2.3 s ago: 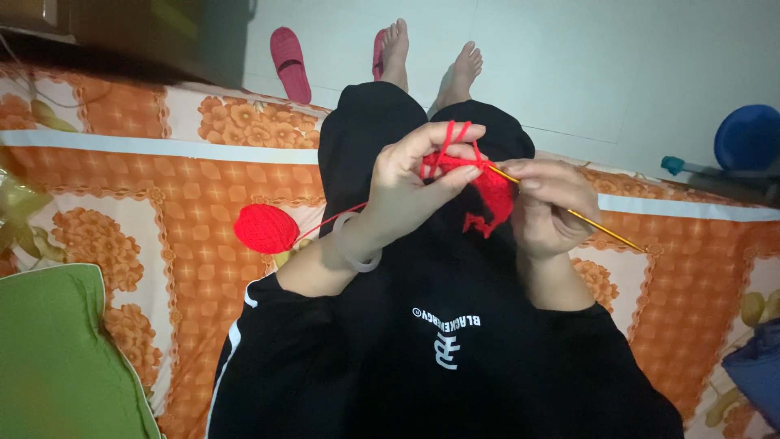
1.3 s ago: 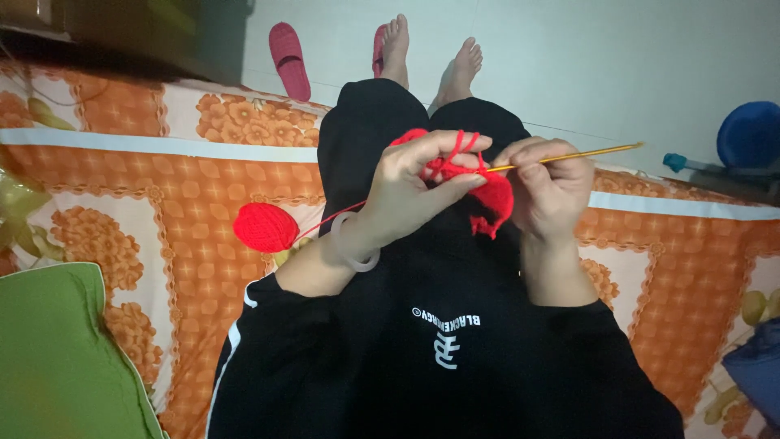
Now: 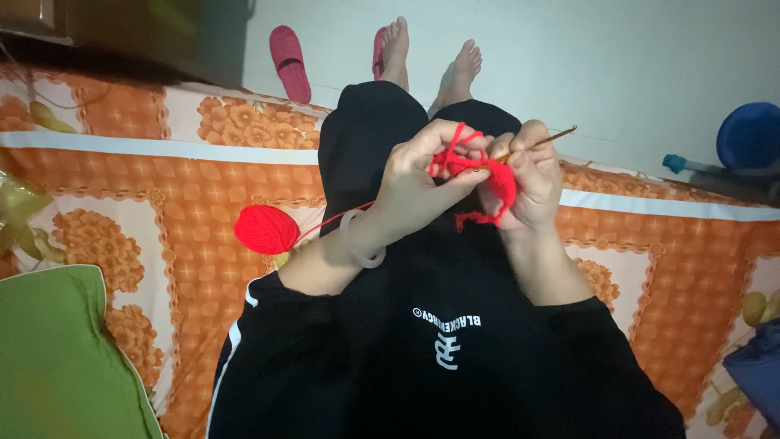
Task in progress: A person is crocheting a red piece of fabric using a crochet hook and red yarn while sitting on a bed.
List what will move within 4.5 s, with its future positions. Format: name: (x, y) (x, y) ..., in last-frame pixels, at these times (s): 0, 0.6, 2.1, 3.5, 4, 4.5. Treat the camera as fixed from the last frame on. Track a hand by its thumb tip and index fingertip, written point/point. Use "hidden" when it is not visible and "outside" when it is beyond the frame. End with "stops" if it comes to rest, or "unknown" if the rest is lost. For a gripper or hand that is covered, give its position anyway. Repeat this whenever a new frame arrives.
gold crochet hook: (529, 148) (528, 154) (525, 202) (530, 189) (575, 184) (582, 152)
red crocheted piece: (490, 178) (482, 175) (467, 174) (468, 175) (468, 177) (464, 196)
left hand: (485, 171)/(484, 138) (482, 165)/(462, 82) (489, 169)/(435, 92) (482, 172)/(459, 85) (477, 174)/(466, 93) (476, 181)/(493, 110)
right hand: (510, 156)/(516, 152) (508, 161)/(517, 156) (498, 172)/(507, 171) (506, 176)/(507, 175) (532, 175)/(530, 173) (548, 159)/(539, 157)

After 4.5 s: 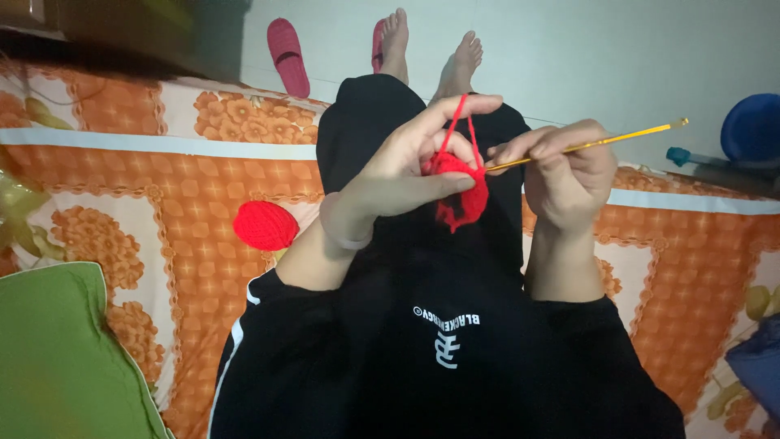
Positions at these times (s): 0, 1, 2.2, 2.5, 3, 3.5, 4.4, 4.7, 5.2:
gold crochet hook: (585, 146) (536, 134) (554, 128) (569, 130) (580, 137) (572, 182) (533, 206) (499, 195) (527, 198)
red crocheted piece: (463, 193) (468, 155) (476, 167) (472, 165) (470, 166) (463, 152) (471, 154) (467, 148) (451, 140)
left hand: (475, 177)/(493, 103) (487, 148)/(485, 97) (464, 151)/(456, 85) (459, 149)/(457, 86) (460, 149)/(457, 95) (462, 150)/(454, 110) (465, 146)/(432, 68) (456, 140)/(435, 77) (452, 135)/(420, 87)
right hand: (549, 153)/(540, 151) (527, 139)/(520, 137) (533, 134)/(526, 133) (539, 132)/(530, 131) (540, 142)/(533, 140) (530, 162)/(522, 160) (509, 200)/(500, 180) (484, 169)/(479, 173) (526, 195)/(496, 168)

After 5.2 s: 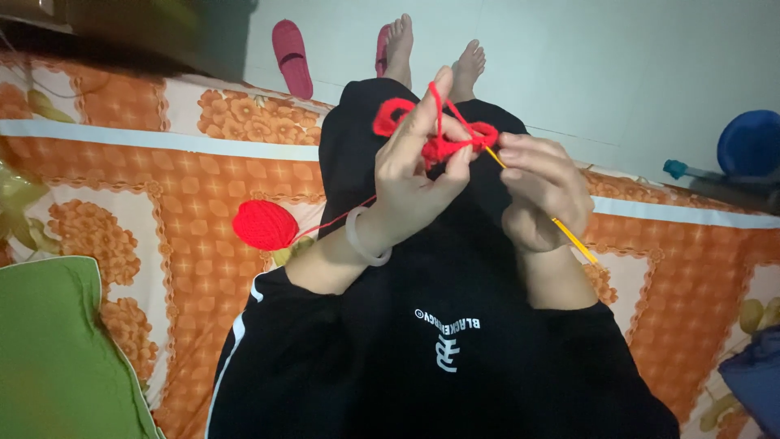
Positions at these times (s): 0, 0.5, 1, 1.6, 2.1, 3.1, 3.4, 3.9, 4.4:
gold crochet hook: (536, 202) (572, 144) (539, 159) (572, 155) (543, 200) (572, 178) (588, 163) (552, 133) (542, 144)
red crocheted piece: (461, 143) (468, 155) (481, 156) (490, 155) (477, 157) (476, 162) (476, 171) (481, 172) (479, 155)
left hand: (462, 139)/(434, 89) (468, 145)/(459, 72) (490, 157)/(472, 83) (485, 157)/(467, 97) (481, 155)/(461, 102) (482, 165)/(468, 97) (484, 176)/(487, 108) (485, 175)/(493, 118) (492, 159)/(484, 105)
right hand: (535, 199)/(505, 172) (547, 140)/(535, 144) (518, 157)/(515, 153) (548, 149)/(537, 144) (501, 173)/(507, 166) (536, 160)/(525, 167) (557, 153)/(545, 162) (541, 142)/(538, 140) (529, 146)/(522, 147)

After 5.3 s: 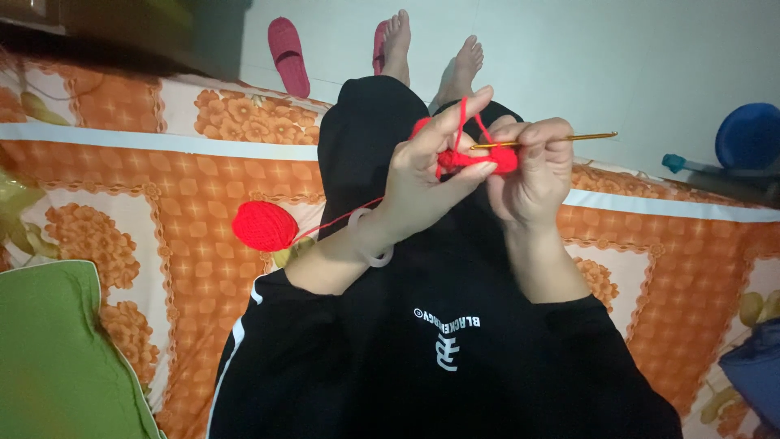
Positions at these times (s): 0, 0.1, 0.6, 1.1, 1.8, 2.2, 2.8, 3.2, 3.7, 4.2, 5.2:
gold crochet hook: (544, 140) (550, 137) (576, 138) (579, 124) (584, 125) (575, 168) (510, 198) (508, 199) (574, 177) (546, 157) (518, 194)
red crocheted piece: (483, 157) (485, 159) (481, 165) (473, 150) (470, 164) (461, 151) (471, 157) (452, 145) (451, 140) (477, 155) (472, 155)
left hand: (496, 162)/(480, 88) (494, 161)/(480, 91) (477, 162)/(474, 98) (472, 148)/(471, 82) (470, 151)/(471, 87) (470, 150)/(463, 85) (472, 147)/(463, 83) (462, 138)/(458, 95) (466, 142)/(467, 99) (483, 155)/(477, 100) (480, 154)/(469, 102)
right hand: (534, 142)/(524, 146) (540, 140)/(533, 143) (548, 132)/(538, 143) (556, 122)/(544, 127) (551, 129)/(541, 131) (535, 152)/(523, 147) (492, 177)/(486, 173) (494, 180)/(483, 164) (543, 160)/(525, 163) (533, 151)/(521, 149) (485, 177)/(489, 174)

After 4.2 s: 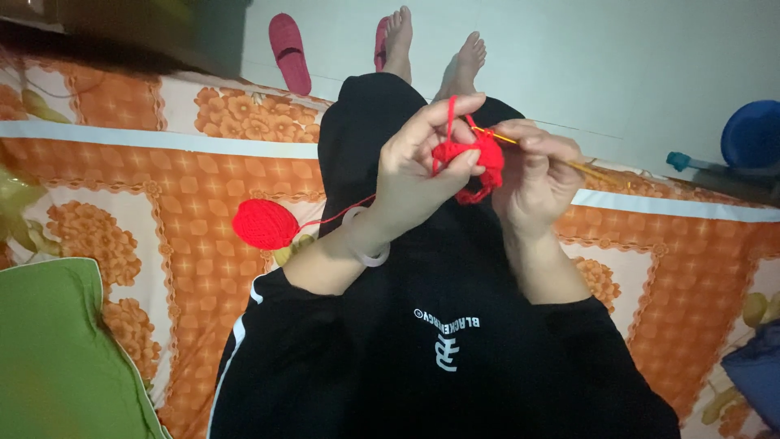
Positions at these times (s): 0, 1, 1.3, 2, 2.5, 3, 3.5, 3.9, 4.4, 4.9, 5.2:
gold crochet hook: (548, 156) (519, 194) (540, 176) (591, 176) (583, 182) (585, 147) (541, 147) (535, 138) (529, 150) (561, 130) (542, 131)
red crocheted piece: (478, 155) (473, 154) (480, 162) (466, 200) (467, 165) (451, 191) (475, 165) (476, 158) (468, 154) (491, 153) (491, 158)
left hand: (483, 154)/(477, 99) (481, 154)/(469, 101) (478, 158)/(475, 103) (466, 178)/(501, 144) (479, 169)/(487, 124) (477, 170)/(502, 141) (487, 166)/(493, 117) (497, 163)/(498, 117) (500, 167)/(495, 114) (459, 154)/(482, 102) (483, 160)/(458, 70)
right hand: (535, 151)/(523, 148) (486, 177)/(490, 174) (529, 169)/(523, 169) (558, 165)/(547, 176) (549, 163)/(531, 171) (546, 147)/(535, 159) (521, 149)/(518, 149) (528, 142)/(521, 141) (509, 153)/(510, 148) (544, 136)/(547, 133) (530, 138)/(528, 133)

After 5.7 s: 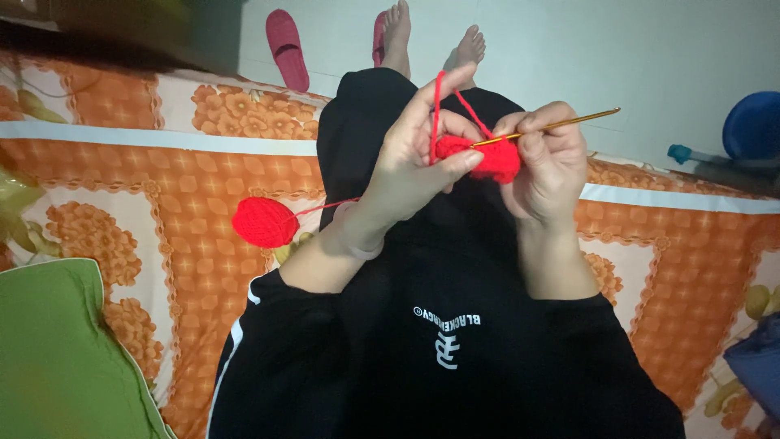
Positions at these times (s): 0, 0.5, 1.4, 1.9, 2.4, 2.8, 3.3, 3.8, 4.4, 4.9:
gold crochet hook: (545, 128) (568, 129) (577, 128) (579, 123) (572, 123) (576, 142) (571, 121) (586, 129) (582, 129) (560, 120)
red crocheted piece: (485, 156) (489, 159) (507, 165) (508, 164) (499, 162) (491, 165) (485, 160) (474, 163) (467, 154) (480, 157)
left hand: (479, 152)/(469, 67) (474, 149)/(472, 71) (489, 164)/(490, 150) (459, 143)/(496, 129) (492, 164)/(490, 97) (477, 162)/(476, 90) (472, 146)/(479, 81) (461, 144)/(475, 88) (462, 145)/(470, 94) (465, 145)/(464, 82)
right hand: (527, 134)/(526, 131) (539, 135)/(539, 132) (551, 132)/(554, 134) (557, 127)/(560, 128) (545, 128)/(551, 129) (542, 137)/(545, 142) (545, 130)/(542, 125) (549, 135)/(544, 133) (550, 129)/(547, 129) (541, 128)/(538, 124)

